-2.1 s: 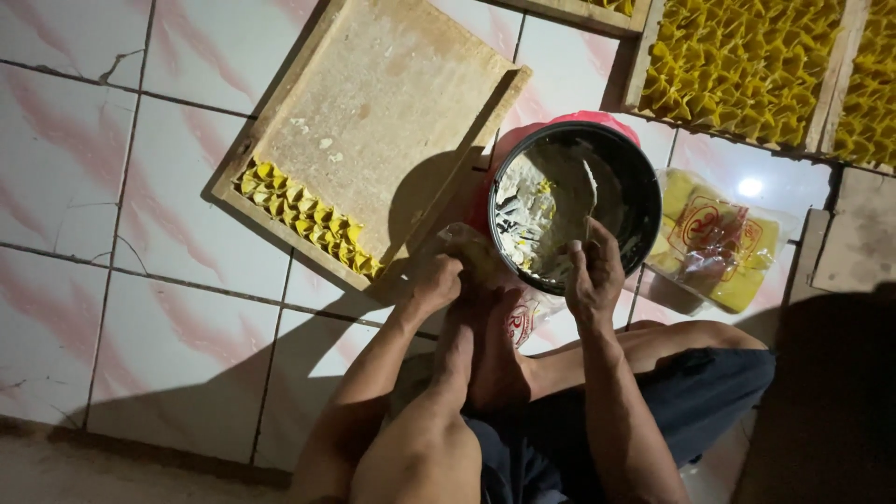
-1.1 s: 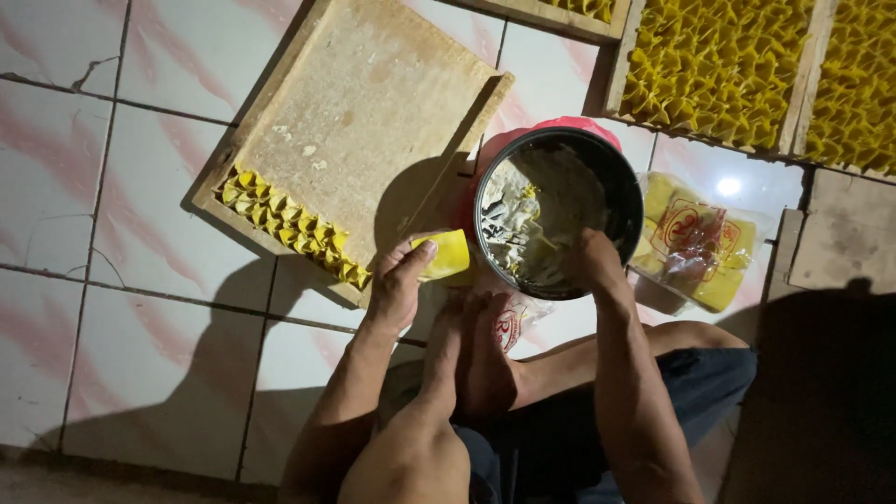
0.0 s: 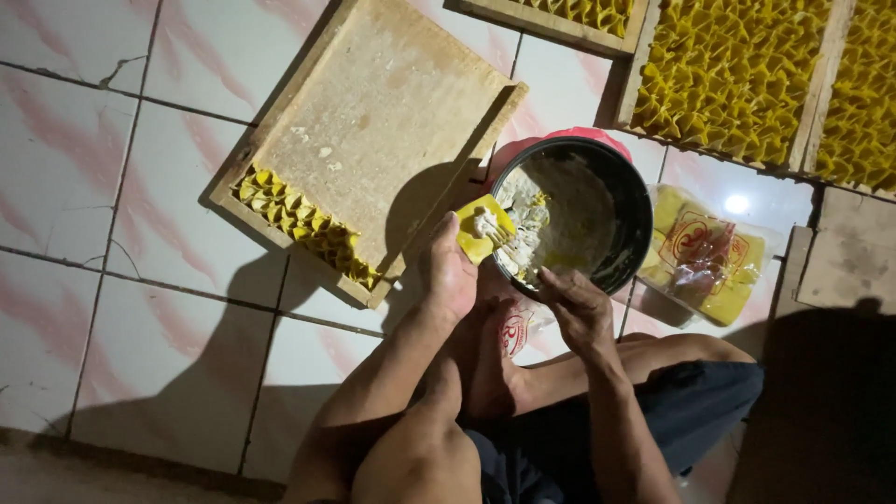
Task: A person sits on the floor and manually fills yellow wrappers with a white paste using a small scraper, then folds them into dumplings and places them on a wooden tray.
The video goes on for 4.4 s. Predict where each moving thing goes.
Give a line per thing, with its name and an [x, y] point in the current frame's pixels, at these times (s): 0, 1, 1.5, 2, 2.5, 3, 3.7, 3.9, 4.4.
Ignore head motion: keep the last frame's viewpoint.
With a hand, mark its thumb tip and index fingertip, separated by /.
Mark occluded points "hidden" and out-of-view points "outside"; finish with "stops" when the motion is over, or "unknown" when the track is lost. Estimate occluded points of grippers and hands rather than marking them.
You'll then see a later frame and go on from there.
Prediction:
metal fork: [515, 253] [560, 246] [521, 257] [553, 262] [623, 250] [606, 261] [594, 247] [592, 234] [584, 230]
yellow dumpling wrapper: [482, 228] [476, 230] [492, 239] [500, 244] [535, 264] [541, 274] [533, 283] [535, 280] [543, 286]
left hand: [450, 212]/[469, 206] [457, 215]/[467, 212] [467, 220]/[478, 217] [477, 222]/[487, 222] [532, 290]/[532, 254] [527, 276]/[534, 278] [519, 287]/[517, 290] [524, 281]/[525, 279] [527, 288]/[550, 282]
right hand: [540, 297]/[541, 269] [581, 261]/[575, 254] [547, 299]/[547, 272] [558, 279]/[567, 254] [552, 267]/[565, 253] [545, 281]/[551, 270] [534, 284]/[560, 252] [543, 280]/[573, 233] [546, 282]/[575, 232]

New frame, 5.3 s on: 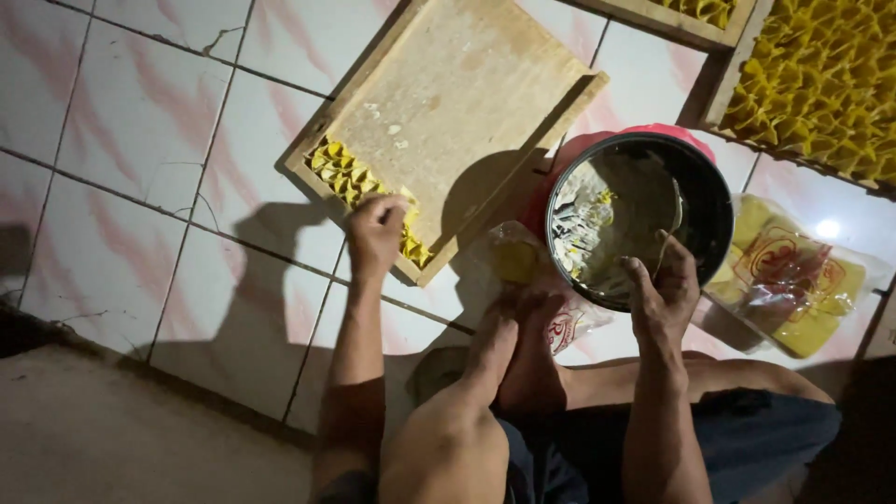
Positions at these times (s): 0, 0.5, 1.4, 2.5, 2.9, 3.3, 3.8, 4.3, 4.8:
metal fork: [673, 220] [669, 223] [662, 218] [595, 256] [579, 257] [583, 255] [580, 255] [586, 253] [642, 271]
yellow dumpling wrapper: [405, 207] [416, 223] [420, 217] stops
yellow dumpling wrapper: hidden hidden hidden [539, 270] [550, 254] [550, 253] [552, 254] [556, 261] [503, 246]
left hand: [402, 207]/[407, 204] [422, 229]/[427, 226] [498, 261]/[491, 278] [535, 272]/[538, 272] [541, 271]/[543, 273] [547, 276]/[547, 274] [549, 274]/[547, 270] [544, 276]/[551, 274] [474, 233]/[480, 226]
right hand: [629, 258]/[665, 229] [629, 258]/[662, 229] [626, 258]/[657, 229] [558, 277]/[559, 269] [543, 279]/[546, 275] [543, 279]/[543, 275] [547, 281]/[549, 276] [550, 274]/[549, 280] [585, 297]/[583, 301]

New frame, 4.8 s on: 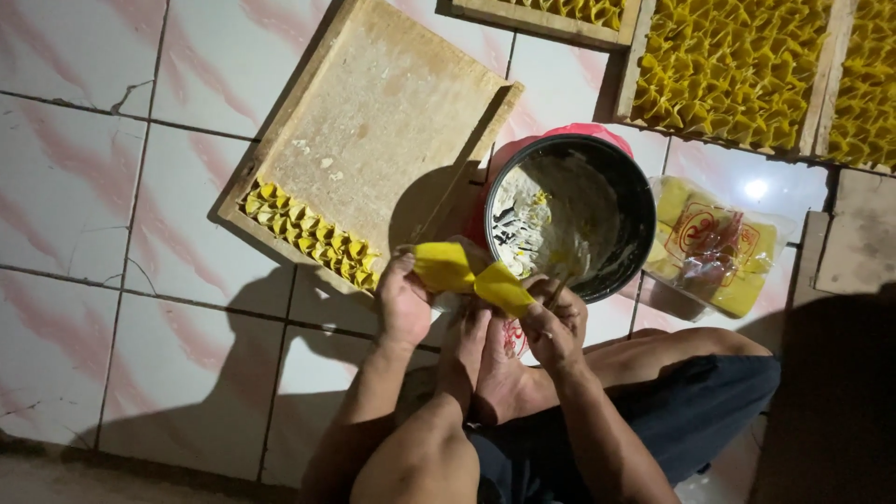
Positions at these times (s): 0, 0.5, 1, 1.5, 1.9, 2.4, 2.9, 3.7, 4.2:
metal fork: [571, 270] [552, 238] [534, 234] [532, 242] [530, 254] [510, 259] [564, 260] [582, 245] [579, 245]
yellow dumpling wrapper: [442, 266] [447, 253] [449, 258] [450, 261] [477, 238] [464, 234] [505, 276] [532, 275] [527, 283]
yellow dumpling wrapper: [503, 290] [465, 276] stops
left hand: [412, 257]/[417, 249] [444, 258]/[443, 252] [436, 251]/[449, 239] [436, 251]/[444, 235] [459, 222]/[472, 218] [421, 215]/[446, 212] [498, 248]/[496, 259] [523, 278]/[523, 269] [521, 282]/[524, 279]
right hand: [524, 304]/[524, 308] [561, 264]/[551, 245] [538, 247]/[546, 247] [543, 254]/[537, 243] [570, 294]/[555, 270] [544, 303]/[539, 281] [533, 280]/[538, 272] [541, 282]/[545, 271] [526, 287]/[536, 274]

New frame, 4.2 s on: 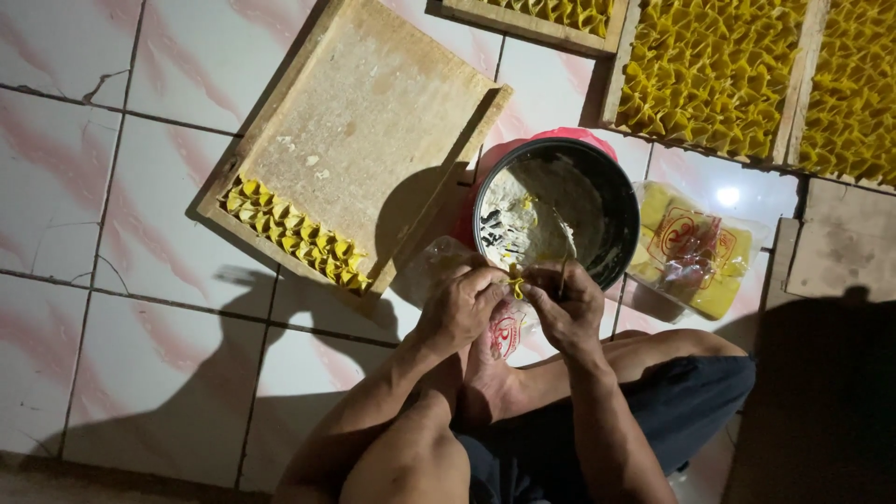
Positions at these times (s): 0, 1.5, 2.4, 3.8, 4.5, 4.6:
metal fork: [567, 245] [554, 241] [574, 224] [572, 224] [548, 250] [543, 247]
yellow dumpling wrapper: [515, 283] [511, 287] [363, 267] stops
left hand: [509, 282]/[511, 278] [499, 294]/[508, 293] [368, 268]/[370, 260] [435, 287]/[432, 302] [449, 268]/[454, 270] [451, 268]/[457, 265]
right hand: [515, 286]/[524, 274] [520, 284]/[540, 248] [551, 264]/[569, 240] [550, 264]/[566, 241] [558, 273]/[561, 273] [551, 272]/[563, 284]

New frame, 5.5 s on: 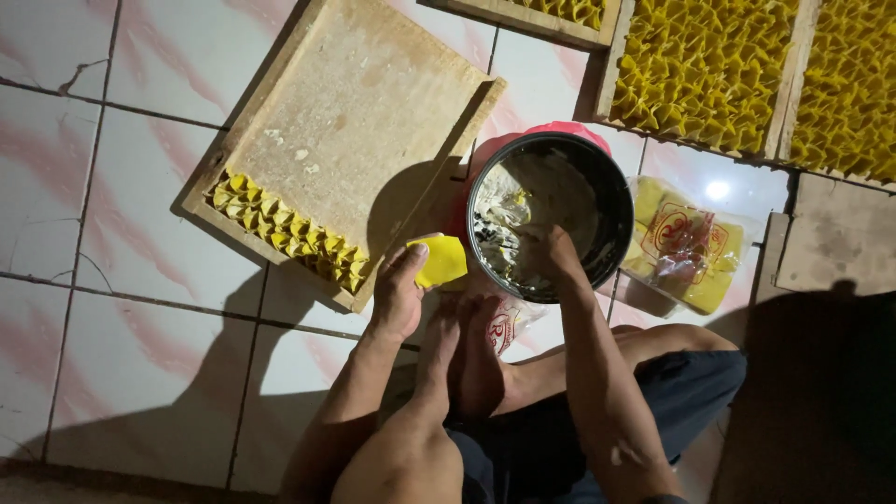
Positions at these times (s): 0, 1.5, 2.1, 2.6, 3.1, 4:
metal fork: [521, 234] [513, 248] [523, 221] [517, 227] [506, 238] [495, 255]
yellow dumpling wrapper: [438, 260] [462, 227] [449, 227] [446, 228] [443, 230] [462, 234]
left hand: [424, 239]/[431, 242] [430, 208]/[451, 204] [420, 205]/[431, 209] [421, 208]/[424, 214] [420, 207]/[418, 216] [432, 214]/[451, 209]
right hand: [523, 240]/[514, 233] [540, 289]/[535, 272] [524, 239]/[538, 233] [518, 231]/[516, 226] [517, 245]/[506, 241] [518, 291]/[516, 264]

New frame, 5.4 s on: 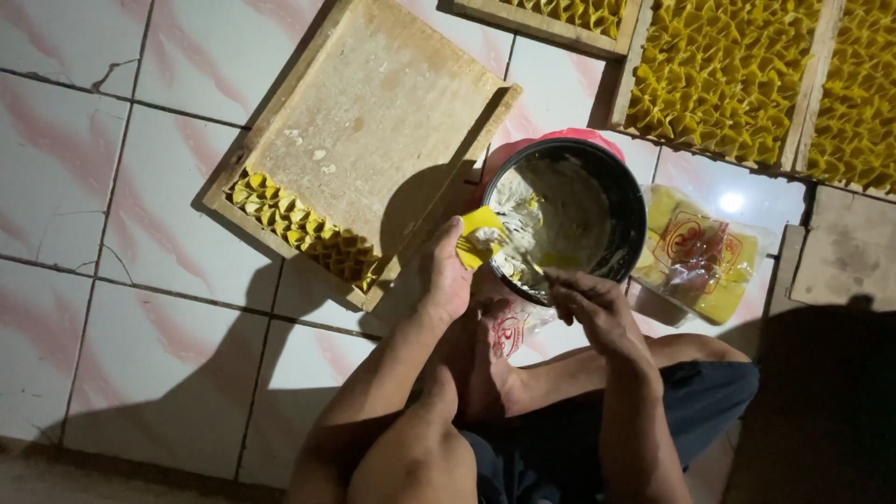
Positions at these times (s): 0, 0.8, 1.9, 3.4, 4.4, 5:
metal fork: [518, 256] [550, 242] [516, 265] [545, 285] [612, 249] [580, 253]
yellow dumpling wrapper: [479, 237] [463, 236] [469, 241] [501, 279] [504, 273] [511, 278]
left hand: [459, 217]/[466, 220] [436, 215]/[449, 219] [436, 218]/[459, 217] [500, 248]/[503, 257] [503, 239]/[510, 255] [508, 261]/[510, 265]
right hand: [560, 292]/[546, 274] [562, 253]/[570, 251] [556, 308]/[551, 288] [570, 295]/[570, 292] [619, 289]/[614, 278] [528, 292]/[539, 284]

